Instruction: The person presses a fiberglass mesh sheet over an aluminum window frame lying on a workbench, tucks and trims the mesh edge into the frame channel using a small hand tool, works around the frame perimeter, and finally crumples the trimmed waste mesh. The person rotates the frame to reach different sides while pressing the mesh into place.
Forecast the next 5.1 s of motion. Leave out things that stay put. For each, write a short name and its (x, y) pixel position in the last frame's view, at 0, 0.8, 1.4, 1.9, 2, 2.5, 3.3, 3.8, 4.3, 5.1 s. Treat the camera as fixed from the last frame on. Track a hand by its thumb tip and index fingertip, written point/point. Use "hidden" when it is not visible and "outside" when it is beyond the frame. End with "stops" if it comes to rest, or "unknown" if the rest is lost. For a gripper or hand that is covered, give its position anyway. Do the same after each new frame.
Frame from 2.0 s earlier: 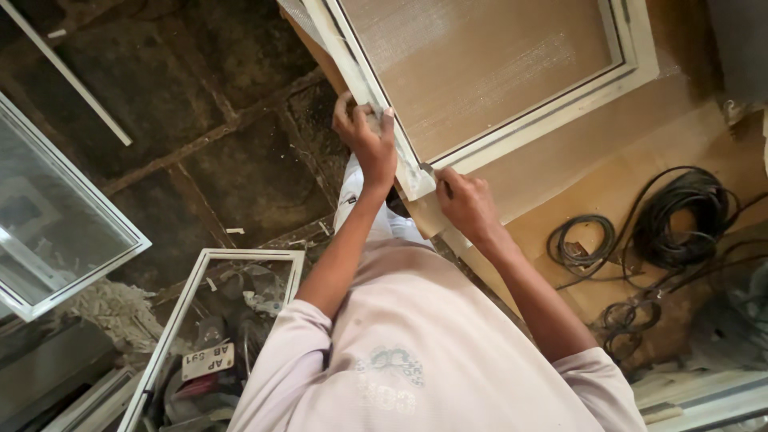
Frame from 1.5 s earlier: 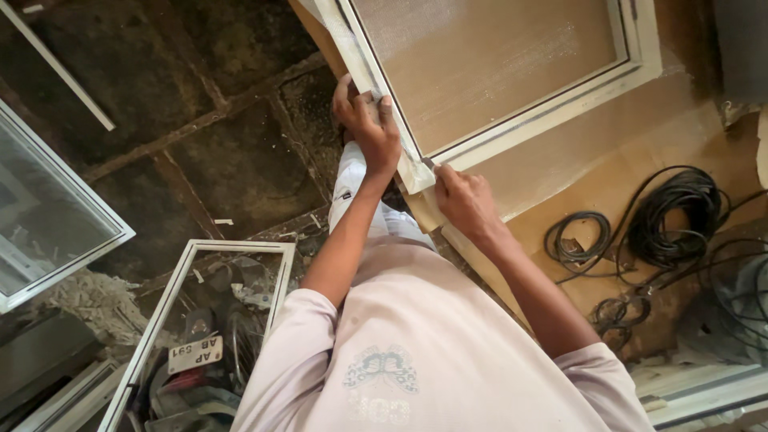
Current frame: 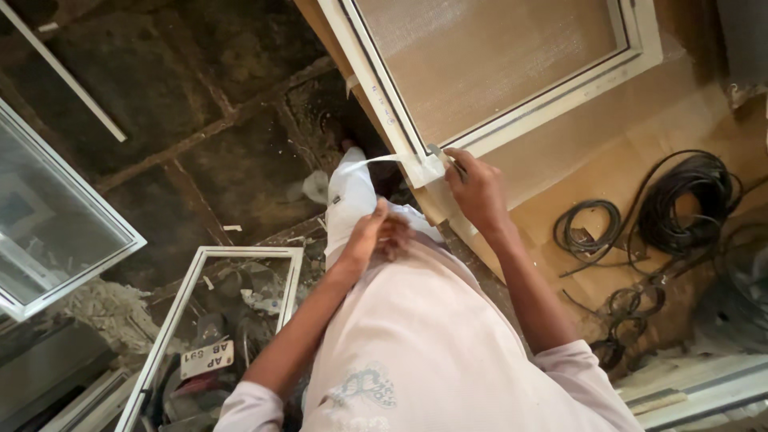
white window frame with mesh screen: (486, 60) (486, 60) (486, 60) (486, 60) (486, 60) (486, 60) outside outside outside outside
small blade with tan handle: (446, 158) (438, 172) (434, 173) (471, 158) (458, 166) (448, 178) (475, 139) (568, 38) outside outside
narrow mesh offcut strip: (364, 163) (381, 161) (369, 160) (372, 162) (371, 161) (381, 187) hidden hidden (232, 149) (232, 149)
wide mesh offcut strip: (576, 142) (576, 142) (576, 142) (576, 142) (576, 142) (576, 142) (576, 142) (443, 213) (388, 238) (299, 228)
left hand: (380, 202)/(401, 226) (415, 169)/(413, 185) (416, 171)/(410, 190) (414, 187)/(410, 201) (417, 192)/(414, 206) (391, 194)/(397, 207) (393, 122)/(377, 135) (313, 122)/(315, 122) (273, 113)/(281, 121) (206, 65)/(232, 93)
right hand: (448, 167)/(447, 151) (437, 176)/(439, 164) (435, 186)/(435, 173) (476, 168)/(474, 152) (464, 173)/(463, 156) (450, 184)/(451, 173) (476, 143)/(478, 140) (573, 31)/(576, 27) outside outside

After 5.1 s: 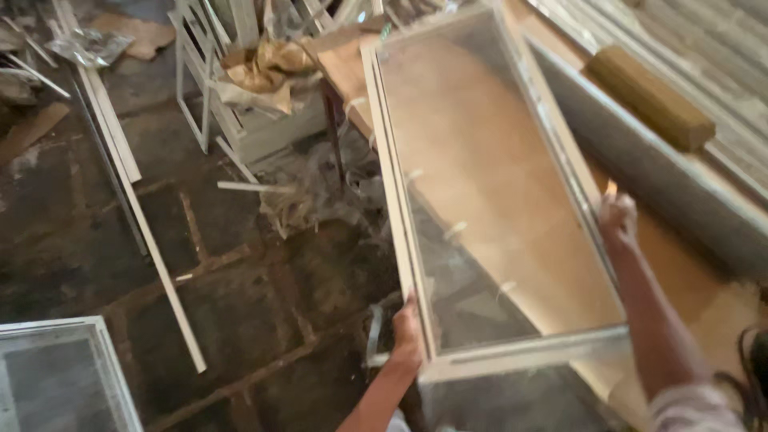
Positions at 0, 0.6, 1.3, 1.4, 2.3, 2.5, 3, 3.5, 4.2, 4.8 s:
white window frame with mesh screen: (492, 186) (522, 134) (569, 244) (546, 234) (522, 223) (520, 242) (520, 227) (504, 223) stops
small blade with tan handle: (611, 192) (657, 226) hidden hidden (484, 280) (486, 298) (494, 305) (499, 301) (484, 213) (470, 124)
wide mesh offcut strip: (522, 394) (508, 394) (338, 178) (340, 113) (444, 52) (416, 90) (438, 85) (434, 69) (421, 93) (426, 89)
left hand: (411, 290)/(427, 306) (414, 278)/(426, 299) (458, 121)/(430, 113) (476, 110)/(454, 99) (522, 114)/(512, 109) (518, 122)/(531, 107) (417, 129)/(419, 99) (421, 120)/(431, 96) (471, 104)/(480, 85) (468, 117)/(464, 111)
right hand: (603, 178)/(602, 197) (659, 216)/(651, 216) (573, 347)/(567, 345) (508, 321)/(504, 317) (480, 279)/(480, 275) (483, 294)/(492, 295) (504, 305)/(508, 304) (507, 299)/(512, 299) (492, 212)/(495, 214) (470, 124)/(467, 128)

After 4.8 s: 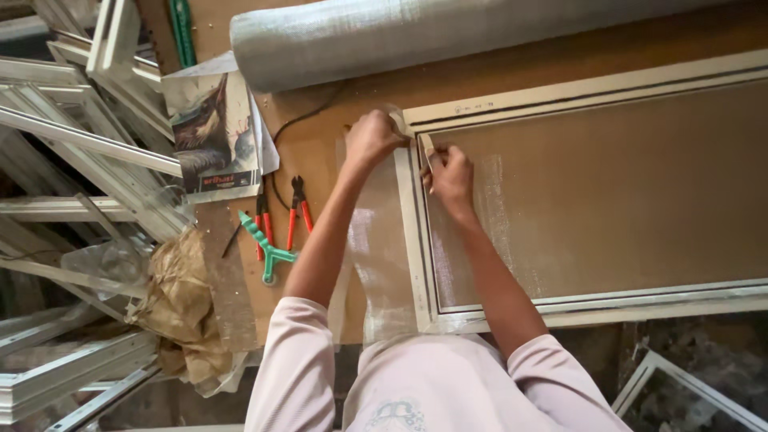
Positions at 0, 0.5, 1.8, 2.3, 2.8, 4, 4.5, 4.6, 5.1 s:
small blade with tan handle: (427, 148) (425, 145) (429, 159) (433, 193) (440, 228) (448, 289) (441, 318) (443, 321) (478, 337)
wide mesh offcut strip: (382, 234) (384, 245) (386, 252) (387, 252) (384, 251) (375, 222) (381, 232) (380, 234) (374, 244)
left hand: (413, 143)/(392, 134) (405, 140)/(398, 128) (406, 141)/(404, 142) (404, 135)/(398, 133) (403, 135)/(395, 121) (394, 129)/(392, 110) (407, 134)/(403, 123) unknown
right hand: (430, 149)/(428, 152) (430, 148)/(432, 148) (434, 163)/(436, 170) (438, 194)/(443, 204) (439, 223)/(449, 232) (448, 278)/(453, 281) (445, 312)/(450, 315) (446, 315)/(451, 320) (479, 325)/(483, 320)

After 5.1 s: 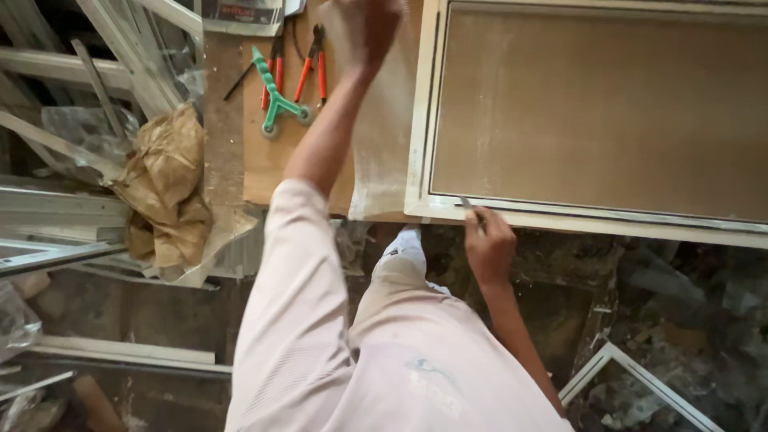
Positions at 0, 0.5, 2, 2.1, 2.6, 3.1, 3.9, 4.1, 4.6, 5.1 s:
small blade with tan handle: (472, 210) (495, 225) (368, 126) stops
green spline roller: (275, 96) (275, 96) (283, 100) (307, 110) (431, 92) (484, 150) (464, 148) (456, 123) (454, 132) (485, 5)
wide mesh offcut strip: (382, 126) (336, 202) (337, 193) stops
left hand: (384, 8)/(379, 9) (228, 209)/(223, 211) (292, 184)/(268, 176) (307, 177)/(271, 162) (321, 173)/(272, 153) (328, 197)/(278, 175) (329, 206)/(279, 184) (315, 200)/(275, 175) (419, 149)/(409, 143) (420, 160)/(409, 157)
right hand: (472, 213)/(476, 211) (496, 220)/(496, 219) (277, 123)/(290, 119) (300, 134)/(310, 135) (409, 106)/(415, 116) (465, 158)/(467, 162) (447, 155)/(451, 160) (438, 134)/(443, 141) (437, 139)/(441, 145) (464, 12)/(467, 28)

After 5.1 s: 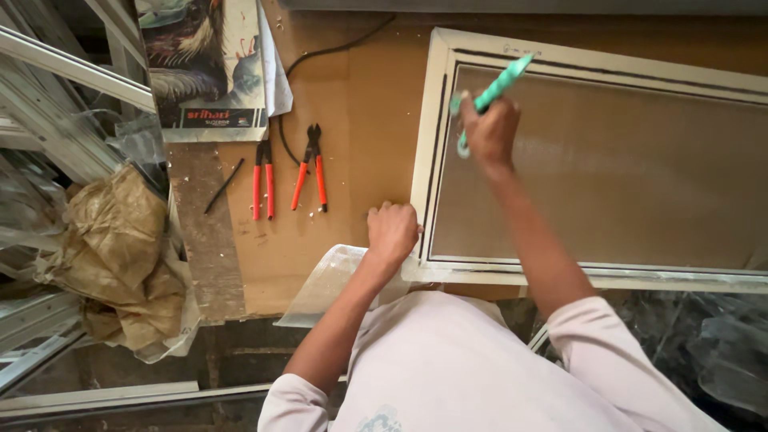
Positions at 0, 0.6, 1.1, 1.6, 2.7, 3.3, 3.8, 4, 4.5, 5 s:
white window frame with mesh screen: (606, 170) (606, 170) (606, 170) (606, 170) (651, 178) (681, 196) (666, 187) (702, 211) (642, 221) (589, 222)
small blade with tan handle: (377, 231) (377, 231) (377, 231) (372, 214) outside outside outside outside (584, 213) (408, 268)
green spline roller: (490, 96) (475, 171) (439, 167) (266, 132) (266, 132) (266, 132) (266, 132) (266, 132) hidden hidden
wide mesh offcut strip: (326, 282) (326, 282) (326, 282) (326, 282) (340, 275) (384, 315) (395, 330) (368, 320) (348, 317) (348, 317)
left hand: (418, 228)/(407, 226) (416, 217)/(400, 213) (396, 239)/(390, 236) (453, 324)/(441, 317) (410, 242)/(413, 239) (450, 273)/(439, 270) (446, 284)/(446, 287) (424, 285)/(428, 280) (402, 282)/(394, 282) (398, 282)/(390, 285)
right hand: (464, 93)/(466, 107) (452, 170)/(456, 188) (419, 181)/(422, 178) (369, 212)/(386, 199) outside outside outside outside (573, 196)/(568, 196) (396, 256)/(395, 251)

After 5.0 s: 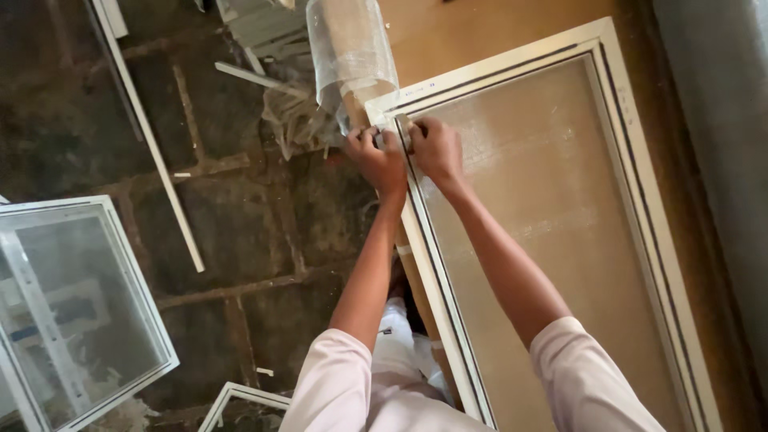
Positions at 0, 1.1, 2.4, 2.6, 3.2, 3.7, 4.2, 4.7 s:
small blade with tan handle: (406, 127) (425, 131) (421, 132) (419, 132) (422, 137) (417, 125) (415, 123) (421, 124)
left hand: (385, 126)/(377, 123) (397, 124)/(392, 128) (394, 126)/(393, 131) (393, 127)/(392, 131) (391, 122)/(390, 129) (395, 117)/(391, 121) (392, 117)/(392, 123) (383, 113)/(384, 121)
right hand: (409, 120)/(409, 124) (424, 125)/(424, 126) (419, 129)/(425, 138) (419, 131)/(423, 139) (423, 134)/(424, 137) (414, 122)/(417, 129) (417, 121)/(420, 131) (419, 120)/(421, 123)

